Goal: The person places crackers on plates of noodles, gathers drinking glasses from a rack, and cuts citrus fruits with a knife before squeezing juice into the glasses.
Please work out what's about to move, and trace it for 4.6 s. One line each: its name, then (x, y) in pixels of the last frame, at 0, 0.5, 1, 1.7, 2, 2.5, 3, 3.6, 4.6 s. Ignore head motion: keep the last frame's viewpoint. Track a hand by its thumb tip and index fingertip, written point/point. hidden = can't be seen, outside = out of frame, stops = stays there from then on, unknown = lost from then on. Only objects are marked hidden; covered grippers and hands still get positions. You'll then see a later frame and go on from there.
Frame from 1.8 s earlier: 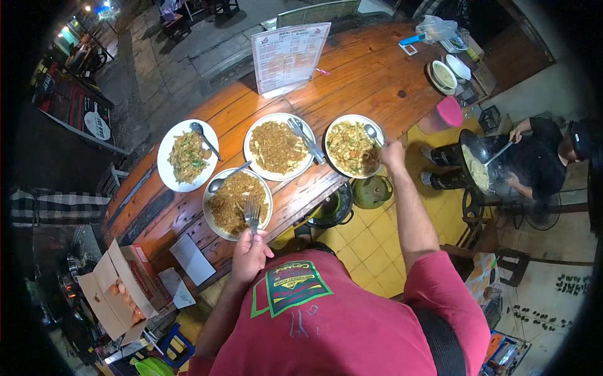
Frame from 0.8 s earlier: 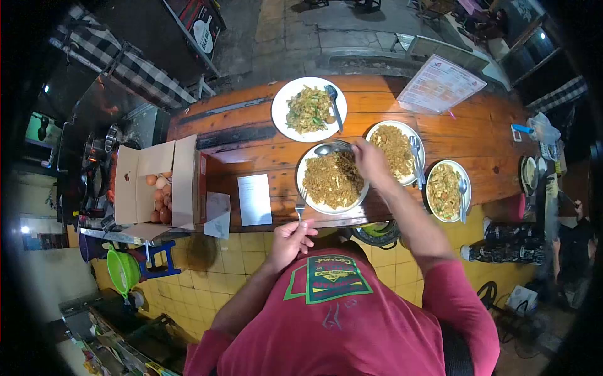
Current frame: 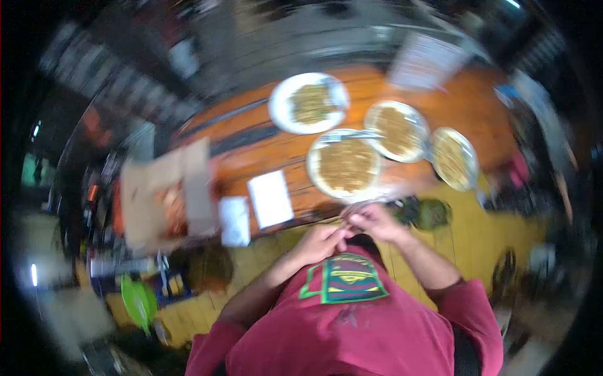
metal fork: (343, 221) (398, 346) outside hidden hidden hidden hidden hidden hidden
left hand: (343, 230)/(350, 234) (372, 337)/(364, 339) (354, 341)/(351, 339) (337, 344)/(333, 338) (298, 326)/(295, 326) (232, 264)/(236, 263) (237, 241)/(244, 239) (258, 280)/(258, 281) (265, 308)/(265, 306)
right hand: (351, 217)/(347, 225) (390, 343)/(386, 339) outside outside outside (353, 344)/(359, 332) (368, 298)/(371, 291) (350, 321)/(353, 321) (353, 361)/(357, 359)

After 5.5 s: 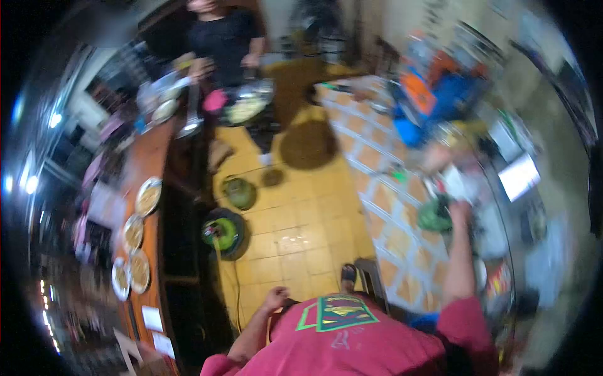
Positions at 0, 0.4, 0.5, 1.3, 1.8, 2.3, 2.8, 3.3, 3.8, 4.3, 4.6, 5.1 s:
metal fork: hidden hidden (376, 228) (243, 294) (233, 289) (224, 283) (243, 287) (335, 257) hidden hidden hidden hidden
left hand: (285, 292)/(285, 289) (346, 248)/(343, 233) (358, 244)/(355, 233) (241, 356)/(243, 354) (242, 353)/(247, 352) (233, 352)/(241, 353) (235, 306)/(237, 300) (303, 296)/(305, 294) (271, 314)/(272, 309) outside (306, 361)/(309, 358) (293, 342)/(296, 342)
right hand: (455, 200)/(458, 204) (416, 214)/(418, 218) (387, 221)/(389, 226) (226, 269)/(228, 271) (199, 274)/(204, 283) (226, 286)/(228, 296) (232, 293)/(230, 291) (326, 258)/(320, 257) (272, 300)/(272, 300) (347, 271)/(357, 270) (286, 285)/(292, 283) (314, 260)/(327, 263)

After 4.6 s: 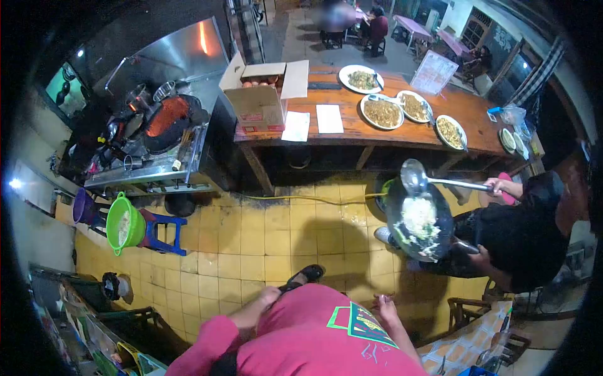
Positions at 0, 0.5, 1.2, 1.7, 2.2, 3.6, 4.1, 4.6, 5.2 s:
metal fork: hidden hidden (408, 365) (432, 363) outside (465, 294) (478, 262) (478, 228) (436, 184)
metal spoon: hidden hidden hidden hidden outside (459, 336) (481, 286) (479, 239) (443, 192)
metal spoon: hidden hidden hidden hidden outside (462, 303) (475, 271) (477, 237) (441, 191)
left hand: (279, 295)/(280, 296) (317, 297)/(314, 298) (398, 367)/(397, 366) (423, 366)/(421, 366) outside (458, 307)/(458, 311) (474, 276)/(475, 280) (477, 244)/(479, 240) (439, 192)/(444, 190)
right hand: (381, 297)/(378, 298) (403, 326)/(395, 333) outside outside outside (473, 337)/(471, 326) (479, 293)/(473, 287) (477, 250)/(472, 248) (444, 201)/(441, 201)

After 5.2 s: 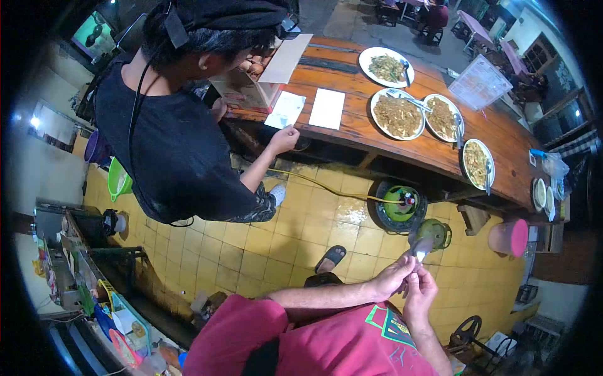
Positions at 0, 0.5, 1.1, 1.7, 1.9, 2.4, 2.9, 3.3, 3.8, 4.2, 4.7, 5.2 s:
metal fork: (415, 244) (395, 230) (393, 232) (399, 238) (406, 239) (421, 245) (469, 270) (507, 309) (529, 286) (538, 263) (545, 239) (540, 223)
metal spoon: (419, 258) (399, 248) (396, 250) (400, 255) (407, 259) (425, 262) (465, 284) (501, 320) (526, 297) (538, 268) (547, 237) (541, 208)
metal spoon: (416, 256) (396, 245) (393, 248) (398, 253) (404, 256) (422, 259) (466, 283) (501, 324) (525, 300) (546, 256) (545, 234) (538, 215)
left hand: (411, 259)/(423, 254) (396, 250)/(408, 244) (392, 250)/(405, 247) (397, 255)/(410, 248) (407, 258)/(418, 252) (421, 262)/(431, 259) (475, 275)/(478, 265) (511, 311)/(510, 307) (531, 286)/(531, 288) (547, 252)/(548, 254) (546, 223)/(546, 223) (538, 209)/(538, 209)
right hand: (413, 271)/(411, 267) (394, 260)/(394, 260) (388, 265)/(389, 263) (395, 270)/(395, 269) (399, 274)/(401, 271) (416, 274)/(418, 272) (458, 296)/(455, 301) (498, 326)/(493, 328) (524, 303)/(523, 302) (540, 272)/(539, 272) (549, 239)/(548, 235) (543, 221)/(544, 212)

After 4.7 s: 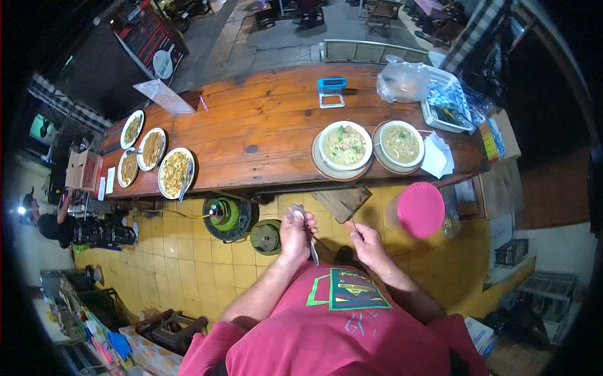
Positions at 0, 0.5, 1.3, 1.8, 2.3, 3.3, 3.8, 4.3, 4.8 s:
metal fork: (312, 240) (276, 214) (259, 200) (265, 202) (288, 197) (386, 145) (375, 148) (371, 137) (375, 150)
metal spoon: (355, 228) (342, 177) (359, 151) (343, 177) (344, 185) stops
metal spoon: (305, 232) (268, 200) (258, 193) (266, 196) (287, 192) (300, 183) (287, 189) (295, 193) (308, 193)
left hand: (297, 210)/(301, 208) (267, 190)/(268, 190) (256, 184)/(257, 181) (266, 186)/(268, 185) (286, 183)/(288, 180) (292, 174)/(289, 171) (281, 182)/(279, 178) (291, 185)/(288, 182) (306, 188)/(300, 180)
right hand: (352, 234)/(349, 227) (345, 198)/(343, 180) (360, 170)/(357, 158) (338, 179)/(337, 177) (348, 195)/(351, 194) (395, 168)/(393, 154) (382, 162)/(379, 151) (381, 153)/(375, 145) (386, 168)/(382, 154)

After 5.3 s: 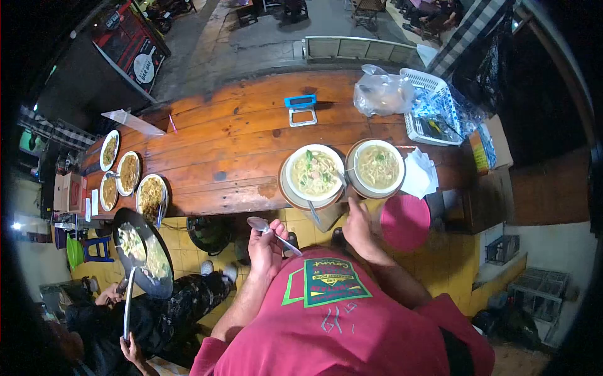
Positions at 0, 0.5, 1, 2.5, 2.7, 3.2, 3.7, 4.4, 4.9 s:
metal fork: (345, 185) (348, 193) (357, 200) (346, 220) (317, 218) (311, 216) (315, 213) hidden hidden
metal spoon: (273, 234) (275, 235) (289, 244) (304, 278) (298, 270) (283, 269) (339, 224) (274, 281) (213, 373)
left hand: (270, 230)/(266, 222) (273, 232)/(269, 223) (285, 241)/(284, 235) (297, 280)/(292, 278) (295, 273)/(290, 269) (276, 268)/(274, 264) (318, 237)/(312, 228) (268, 312)/(268, 306) outside/(203, 372)
right hand: (351, 215)/(350, 198) (352, 220)/(351, 202) (363, 226)/(360, 211) (357, 230)/(351, 225) (330, 229)/(327, 227) (311, 212)/(319, 212) (352, 238)/(350, 243) (295, 287)/(292, 287) (216, 370)/(219, 369)

